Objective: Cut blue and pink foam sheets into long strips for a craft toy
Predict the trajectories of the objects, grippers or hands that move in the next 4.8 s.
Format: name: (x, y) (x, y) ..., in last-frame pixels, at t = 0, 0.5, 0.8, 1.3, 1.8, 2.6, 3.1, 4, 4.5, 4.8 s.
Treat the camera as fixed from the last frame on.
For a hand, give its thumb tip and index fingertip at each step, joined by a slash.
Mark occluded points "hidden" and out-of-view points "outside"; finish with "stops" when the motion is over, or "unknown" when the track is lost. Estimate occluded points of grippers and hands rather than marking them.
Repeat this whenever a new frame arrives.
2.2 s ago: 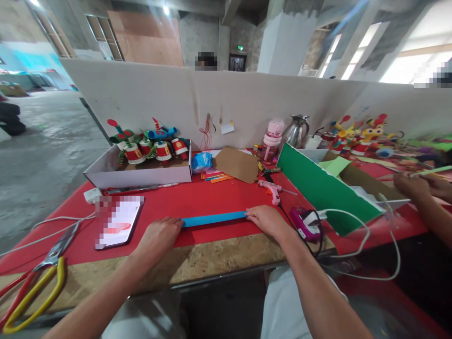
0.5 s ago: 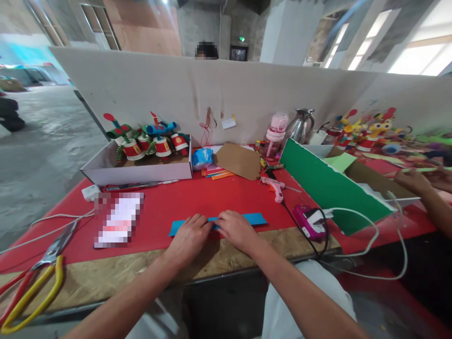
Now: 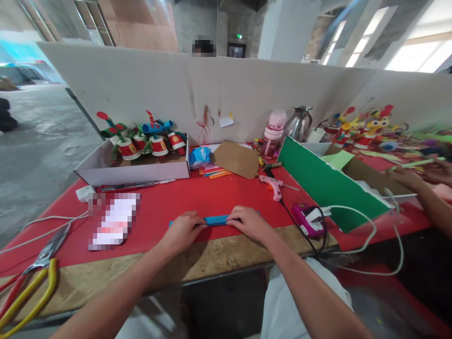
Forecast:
blue foam strip: (215, 221) (216, 223) (215, 222) (209, 226) (220, 217) (219, 219) (226, 219) stops
red utility knife: (120, 187) (120, 187) (120, 187) (120, 187) (120, 187) (120, 187) (124, 186) (144, 210) (158, 216) (159, 227)
left hand: (202, 222)/(205, 227) (196, 226)/(200, 228) (193, 231)/(200, 229) (189, 237)/(191, 222) (215, 231)/(216, 211) (196, 234)/(196, 218) (130, 185)/(128, 181) (146, 213)/(151, 213) (159, 219)/(163, 208) (157, 230)/(166, 216)
right hand: (227, 221)/(225, 222) (224, 226)/(224, 224) (224, 229)/(221, 223) (224, 230)/(223, 219) (219, 221)/(212, 208) (220, 232)/(211, 218) (200, 224)/(193, 210) (182, 225)/(185, 211) stops

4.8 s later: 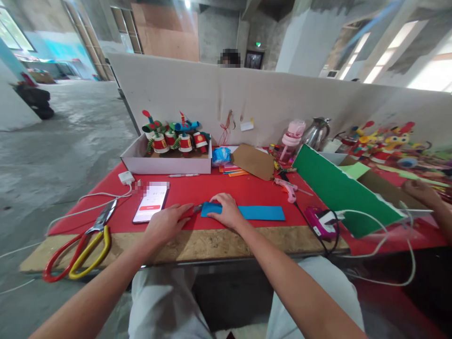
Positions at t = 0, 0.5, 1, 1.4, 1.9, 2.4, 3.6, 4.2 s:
red utility knife: (188, 213) (183, 216) (177, 217) (180, 219) (192, 212) (193, 213) (193, 213) (201, 217)
left hand: (187, 215)/(192, 205) (178, 218)/(185, 207) (173, 222)/(178, 210) (174, 224)/(180, 212) (190, 215)/(197, 206) (189, 214)/(200, 206) (189, 215)/(198, 206) (195, 219)/(201, 216)
right hand: (206, 213)/(209, 203) (217, 216)/(211, 205) (216, 215)/(212, 203) (216, 215)/(212, 202) (222, 205)/(218, 195) unknown

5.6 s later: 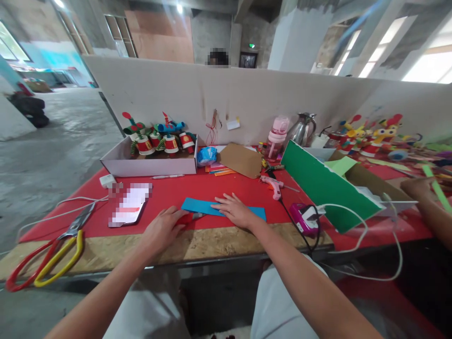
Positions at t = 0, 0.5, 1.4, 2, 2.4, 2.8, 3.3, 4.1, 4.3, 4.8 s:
blue foam strip: (221, 209) (218, 209) (219, 209) (210, 207) (213, 208) (214, 208) (214, 209) (214, 204) stops
red utility knife: (185, 219) (192, 218) (198, 220) (194, 217) (195, 217) (199, 219) (203, 222) (200, 214) (199, 217) (207, 215)
left hand: (180, 222)/(189, 216) (186, 220)/(194, 216) (192, 222)/(200, 217) (189, 219)/(198, 213) (190, 220)/(198, 213) (191, 222)/(201, 217) (197, 225)/(206, 220) (194, 216)/(203, 211) (195, 217)/(204, 213) (200, 218)/(209, 213)
right hand: (219, 211)/(210, 207) (217, 213)/(209, 206) (223, 208)/(209, 206) (215, 205)/(203, 201) (231, 212)/(219, 207) (231, 212)/(218, 207) (230, 212)/(218, 207) (231, 209)/(220, 203) stops

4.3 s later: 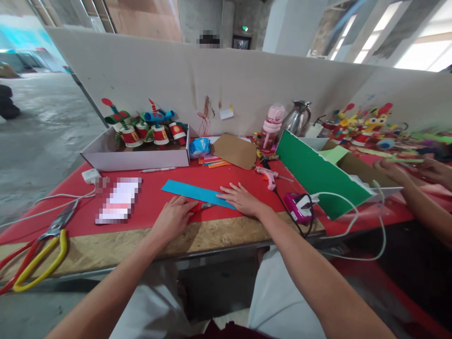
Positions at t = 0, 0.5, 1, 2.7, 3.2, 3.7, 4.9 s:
blue foam strip: (207, 196) (207, 195) (207, 197) (204, 195) (201, 193) (196, 195) (214, 191)
red utility knife: (194, 209) (203, 207) (207, 212) (216, 212) (160, 161) (162, 162) (162, 173)
left hand: (190, 210)/(199, 205) (195, 210)/(204, 205) (201, 213)/(210, 207) (208, 215)/(218, 210) (163, 164)/(166, 159) (169, 165)/(168, 161) (198, 191)/(201, 195)
right hand: (226, 200)/(216, 195) (227, 200)/(216, 194) (226, 200)/(215, 195) (230, 199)/(219, 195) (211, 209)/(208, 192) (215, 204)/(208, 198) (227, 189)/(225, 192)

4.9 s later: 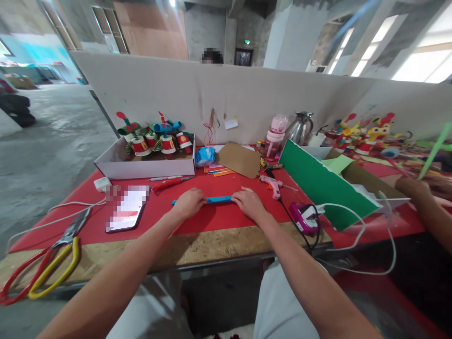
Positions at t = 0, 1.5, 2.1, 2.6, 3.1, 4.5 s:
blue foam strip: (219, 200) (216, 217) stops
left hand: (204, 200)/(206, 203) (209, 222)/(209, 226) (196, 214)/(195, 222) (192, 215)/(191, 220) (188, 215)/(193, 217) (196, 220)/(222, 217)
right hand: (232, 198)/(230, 200) (220, 226)/(218, 220) (235, 212)/(236, 215) (235, 211)/(237, 213) (235, 211)/(238, 212) (249, 210)/(248, 207)

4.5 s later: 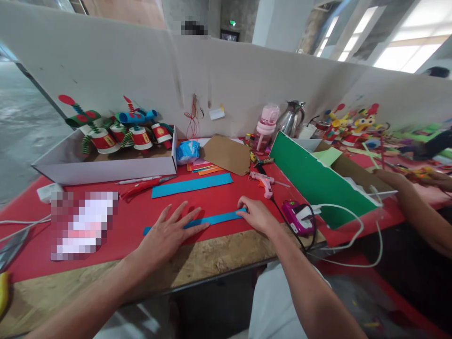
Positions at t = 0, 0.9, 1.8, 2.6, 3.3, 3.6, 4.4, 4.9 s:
left hand: (178, 230)/(209, 223) (182, 231)/(206, 225) (172, 233)/(200, 225) (196, 267)/(192, 227) (180, 260)/(177, 225) (162, 265)/(168, 232) (171, 264)/(176, 232) (166, 231)/(172, 233)
right hand: (239, 212)/(238, 210) (192, 261)/(198, 223) (195, 255)/(201, 218) (186, 266)/(190, 227) (183, 270)/(189, 227) (216, 245)/(215, 220) (221, 239)/(218, 217) (195, 227)/(202, 236)

